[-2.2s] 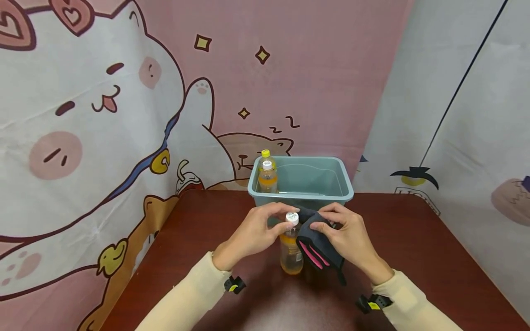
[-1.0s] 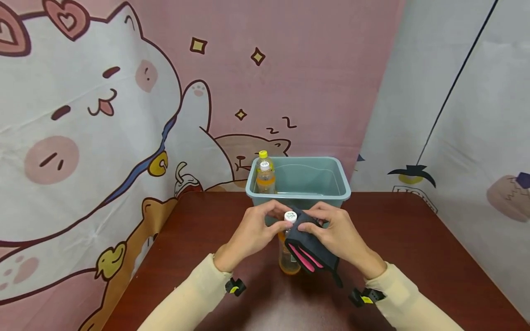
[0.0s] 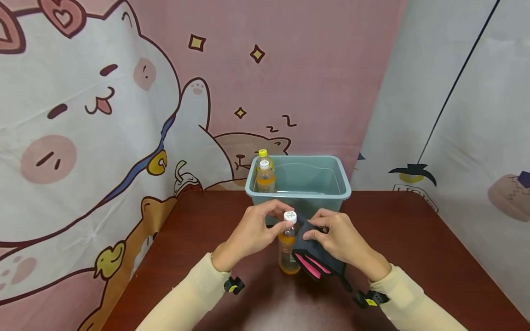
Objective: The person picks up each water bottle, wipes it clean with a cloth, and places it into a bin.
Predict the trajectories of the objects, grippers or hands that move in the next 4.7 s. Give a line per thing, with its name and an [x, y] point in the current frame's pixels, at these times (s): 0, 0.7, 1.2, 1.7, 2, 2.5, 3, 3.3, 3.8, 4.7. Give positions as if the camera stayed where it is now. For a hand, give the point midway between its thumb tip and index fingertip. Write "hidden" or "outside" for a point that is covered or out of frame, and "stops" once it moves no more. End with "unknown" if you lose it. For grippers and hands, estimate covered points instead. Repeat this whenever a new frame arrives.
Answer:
dark gray and pink cloth: [317, 251] [322, 273] [323, 275] [320, 267] [320, 259] [313, 245] [313, 246] [315, 248] [318, 251] [323, 276]
right hand: [309, 232] [306, 259] [307, 262] [306, 250] [306, 242] [302, 225] [303, 226] [305, 230] [307, 234] [309, 266]

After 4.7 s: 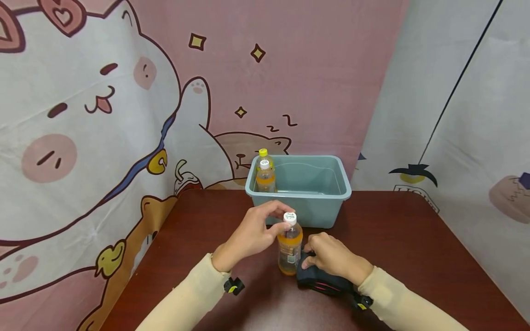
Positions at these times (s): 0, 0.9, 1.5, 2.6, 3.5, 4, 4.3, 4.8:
dark gray and pink cloth: [322, 276] [322, 269] [321, 257] [312, 248] [315, 267] [319, 278] stops
right hand: [308, 266] [306, 255] [308, 241] [303, 228] [307, 250] [306, 265] stops

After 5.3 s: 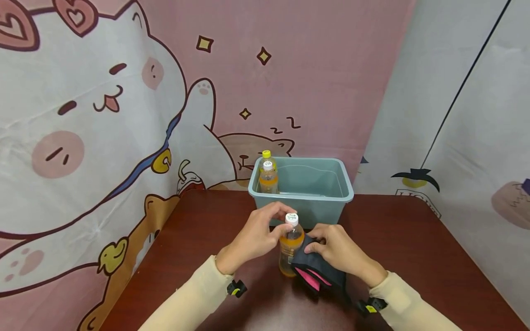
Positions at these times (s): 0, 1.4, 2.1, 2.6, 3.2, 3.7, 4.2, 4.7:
dark gray and pink cloth: [318, 264] [315, 246] [318, 241] [322, 240] [312, 246] [315, 251] [319, 266] [320, 278]
right hand: [308, 247] [309, 227] [316, 224] [320, 221] [306, 227] [307, 232] [311, 250] [309, 268]

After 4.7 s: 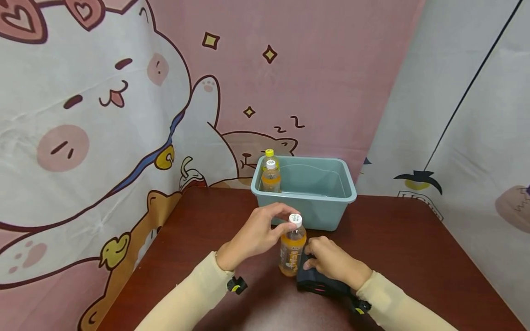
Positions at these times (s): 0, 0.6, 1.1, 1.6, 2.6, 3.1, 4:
dark gray and pink cloth: [321, 278] [321, 276] [320, 264] [317, 250] [320, 267] [322, 279] [320, 268]
right hand: [311, 268] [307, 262] [311, 245] [307, 229] [311, 251] [310, 267] [311, 250]

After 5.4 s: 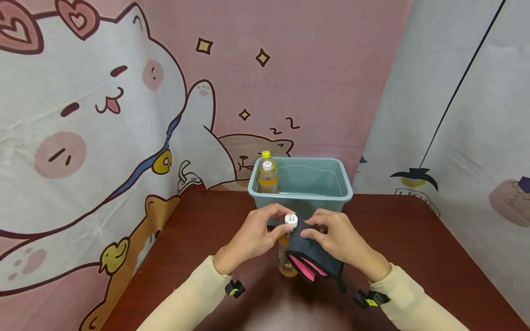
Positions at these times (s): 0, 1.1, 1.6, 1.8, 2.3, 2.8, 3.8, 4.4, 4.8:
dark gray and pink cloth: [314, 252] [320, 274] [319, 279] [319, 278] [318, 266] [317, 255] [315, 251] [313, 249] [310, 249]
right hand: [306, 233] [309, 263] [310, 269] [310, 268] [307, 249] [308, 236] [311, 231] [309, 229] [307, 227]

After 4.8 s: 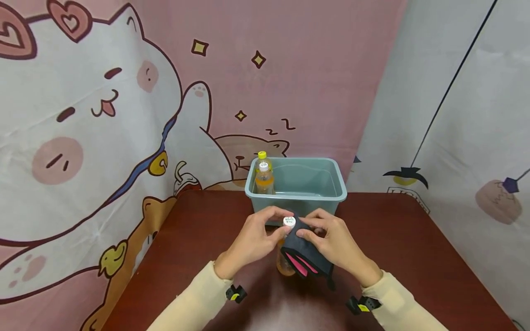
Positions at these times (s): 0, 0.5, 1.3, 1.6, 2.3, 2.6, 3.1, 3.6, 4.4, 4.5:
dark gray and pink cloth: [306, 249] [304, 251] [306, 253] [309, 256] [313, 271] [313, 272] [312, 266] [311, 254] [306, 246] [307, 245]
right hand: [303, 228] [299, 228] [303, 234] [306, 239] [301, 261] [301, 260] [302, 249] [304, 236] [300, 226] [300, 227]

